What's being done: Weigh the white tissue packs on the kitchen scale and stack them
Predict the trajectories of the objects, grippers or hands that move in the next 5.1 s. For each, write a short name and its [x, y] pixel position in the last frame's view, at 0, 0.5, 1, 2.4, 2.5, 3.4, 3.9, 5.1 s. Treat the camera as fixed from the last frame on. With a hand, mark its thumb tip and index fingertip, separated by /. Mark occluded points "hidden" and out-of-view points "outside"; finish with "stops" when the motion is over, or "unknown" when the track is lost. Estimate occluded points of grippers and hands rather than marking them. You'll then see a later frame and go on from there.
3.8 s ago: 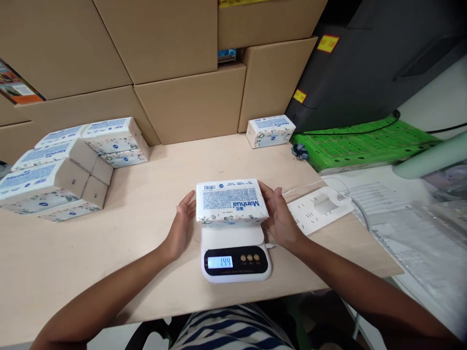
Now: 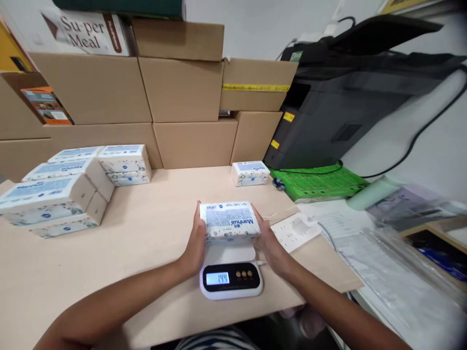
white Manhua tissue pack: [230, 221] [150, 189] hidden [159, 190] [156, 189] [152, 194] [140, 198] [123, 184]
left hand: [201, 210]/[199, 201] [39, 216]/[85, 142] unknown
right hand: [260, 213]/[242, 198] [205, 220]/[195, 146] unknown

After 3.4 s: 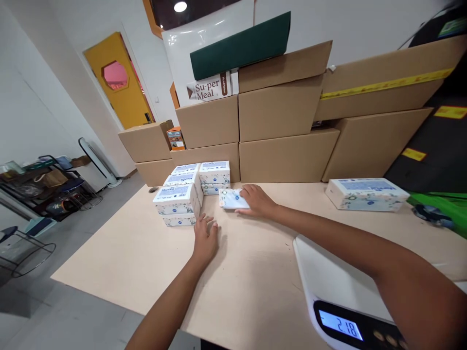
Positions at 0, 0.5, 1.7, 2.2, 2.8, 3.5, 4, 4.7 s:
white Manhua tissue pack: [235, 199] [224, 202] [210, 188] stops
white Manhua tissue pack: [366, 194] [366, 194] [366, 194] [359, 167] [332, 231] [335, 257] [344, 261] [343, 259]
left hand: [214, 224]/[213, 219] [215, 225]/[214, 220] [240, 196]/[247, 200] unknown
right hand: [236, 210]/[238, 198] [230, 213]/[223, 200] [384, 161]/[386, 150] [391, 129]/[375, 146] [382, 260]/[400, 203] [373, 285]/[361, 238] [379, 287]/[375, 237] [372, 288]/[398, 225]

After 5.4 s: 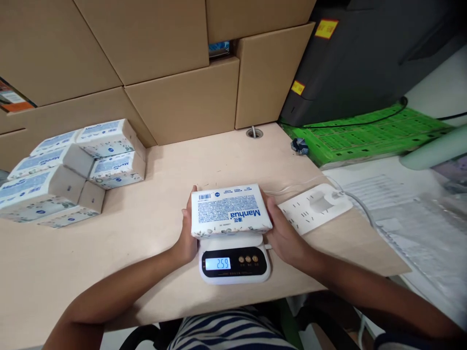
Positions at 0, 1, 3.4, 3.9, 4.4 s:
white Manhua tissue pack: [230, 211] [230, 211] outside [110, 162] [118, 159]

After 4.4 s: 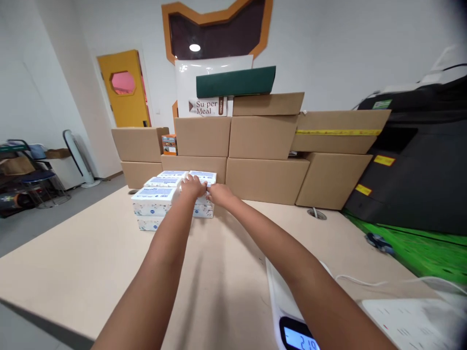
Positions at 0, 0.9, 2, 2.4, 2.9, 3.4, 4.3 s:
right hand: [206, 200]/[207, 194] [212, 195]/[209, 188] [289, 283]/[283, 249] [287, 294]/[283, 259] [292, 298]/[288, 261] [303, 294]/[295, 276] [293, 283]/[289, 263]

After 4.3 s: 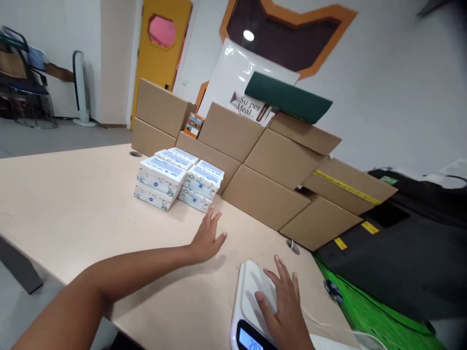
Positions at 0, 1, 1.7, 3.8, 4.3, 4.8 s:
white Manhua tissue pack: [202, 182] [199, 177] [201, 170] stops
white Manhua tissue pack: [161, 175] [161, 175] [161, 175] [280, 277] [300, 281] [304, 278]
left hand: [226, 237]/[224, 218] [193, 196]/[183, 180] [117, 118]/[129, 124] unknown
right hand: [257, 291]/[260, 274] [207, 181]/[222, 181] [191, 180]/[203, 180] [299, 315]/[311, 289] [345, 309]/[350, 273] [392, 342]/[365, 289]

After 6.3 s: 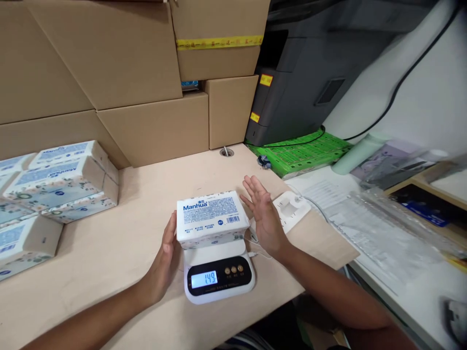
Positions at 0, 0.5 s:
right hand: [268, 193]/[250, 173] [322, 186]/[311, 160]

